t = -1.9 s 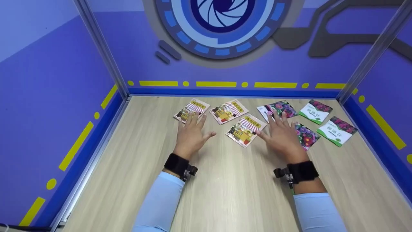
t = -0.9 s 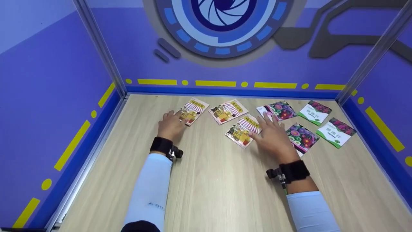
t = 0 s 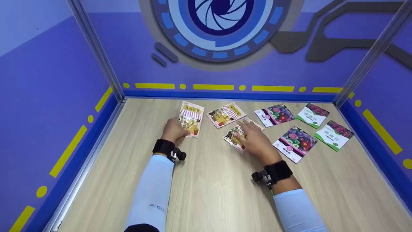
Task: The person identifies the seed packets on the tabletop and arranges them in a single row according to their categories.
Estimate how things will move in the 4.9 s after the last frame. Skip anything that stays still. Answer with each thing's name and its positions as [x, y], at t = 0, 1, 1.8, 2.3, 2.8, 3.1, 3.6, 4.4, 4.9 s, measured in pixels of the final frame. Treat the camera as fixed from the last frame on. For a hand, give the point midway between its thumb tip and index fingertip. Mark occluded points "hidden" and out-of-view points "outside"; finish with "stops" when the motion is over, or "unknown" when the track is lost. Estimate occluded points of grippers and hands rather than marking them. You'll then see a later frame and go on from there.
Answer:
pink seed packet with striped awning: [191, 119] [217, 110] [224, 106] [226, 106] [228, 106] [229, 106] [228, 106] [201, 112] [179, 125]
left hand: [188, 131] [213, 121] [217, 120] [217, 120] [217, 121] [219, 121] [218, 122] [193, 122] [171, 134]
right hand: [237, 129] [234, 125] [238, 122] [240, 125] [242, 125] [244, 125] [244, 125] [238, 134] [242, 143]

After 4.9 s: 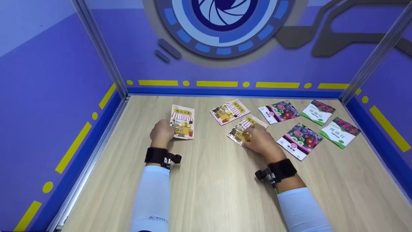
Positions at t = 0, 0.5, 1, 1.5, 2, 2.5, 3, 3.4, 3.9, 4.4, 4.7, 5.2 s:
pink seed packet with striped awning: [182, 122] [176, 125] [175, 126] [162, 123] [151, 123] stops
pink seed packet with striped awning: [230, 111] [230, 111] [230, 111] [230, 111] [230, 111] [230, 111] [230, 111] [228, 112] [222, 114] [210, 123] [203, 126] [198, 127]
left hand: [174, 131] [168, 134] [181, 128] [170, 133] [158, 134] [160, 130] [200, 126] [210, 128] [210, 130] [207, 136] [207, 138] [201, 140]
right hand: [245, 140] [247, 143] [249, 144] [248, 144] [249, 144] [249, 144] [244, 136] [227, 130] [220, 137] [215, 145] [212, 146] [209, 149]

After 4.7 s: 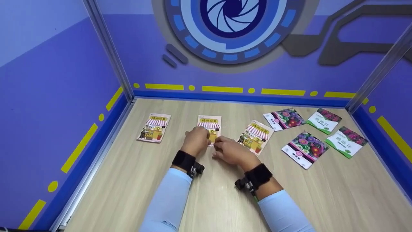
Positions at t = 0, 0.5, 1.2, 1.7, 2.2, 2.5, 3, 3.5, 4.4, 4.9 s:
pink seed packet with striped awning: [209, 130] [203, 131] [188, 130] [179, 130] stops
pink seed packet with striped awning: [255, 137] [255, 137] [255, 137] [255, 137] [255, 137] [255, 137] [255, 137] [255, 137] [251, 137] [244, 137]
left hand: [211, 143] [205, 145] [186, 142] [178, 141] [177, 139] [179, 142] [186, 136] [218, 142] [235, 156] [232, 156]
right hand: [216, 152] [213, 154] [223, 149] [230, 145] [231, 144] [234, 143] [245, 142] [259, 147] [258, 149] [253, 147]

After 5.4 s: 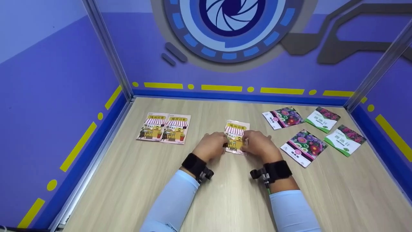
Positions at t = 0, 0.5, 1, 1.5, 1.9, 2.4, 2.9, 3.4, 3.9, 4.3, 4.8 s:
pink seed packet with striped awning: [236, 137] [226, 135] [218, 134] [211, 133] [204, 132] [202, 131] stops
left hand: [228, 149] [221, 149] [212, 146] [205, 142] [198, 141] [196, 140] [199, 142] [213, 140] [232, 149] [239, 150] [239, 153]
right hand: [244, 147] [235, 148] [225, 154] [219, 157] [216, 157] [213, 157] [213, 156] [238, 140] [261, 135] [266, 135] [264, 137]

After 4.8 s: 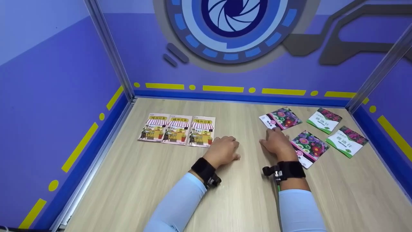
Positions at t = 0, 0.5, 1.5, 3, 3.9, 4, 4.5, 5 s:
colorful flower seed packet with magenta band: [280, 119] [260, 120] [232, 130] [227, 133] stops
colorful flower seed packet with magenta band: [306, 149] [306, 149] [306, 149] [306, 149] [306, 149] [306, 149] [305, 149] [280, 138]
left hand: [241, 154] [236, 150] [228, 147] [224, 148] [236, 149] [238, 149] [245, 148] [244, 149]
right hand: [266, 138] [255, 140] [237, 149] [238, 147] [287, 139] [292, 141] [296, 151] [275, 146]

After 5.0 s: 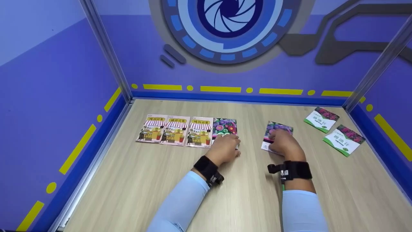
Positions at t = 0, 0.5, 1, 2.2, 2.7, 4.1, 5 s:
colorful flower seed packet with magenta band: [277, 138] [260, 136] [253, 136] stops
white and green seed packet: [321, 119] [321, 119] [321, 119] [321, 119] [321, 119] [318, 120] [287, 126]
left hand: [242, 149] [243, 153] [244, 157] [244, 156] [250, 154] [262, 165] [251, 157]
right hand: [272, 146] [256, 144] [249, 146] [257, 142] [273, 133] [301, 134] [283, 138]

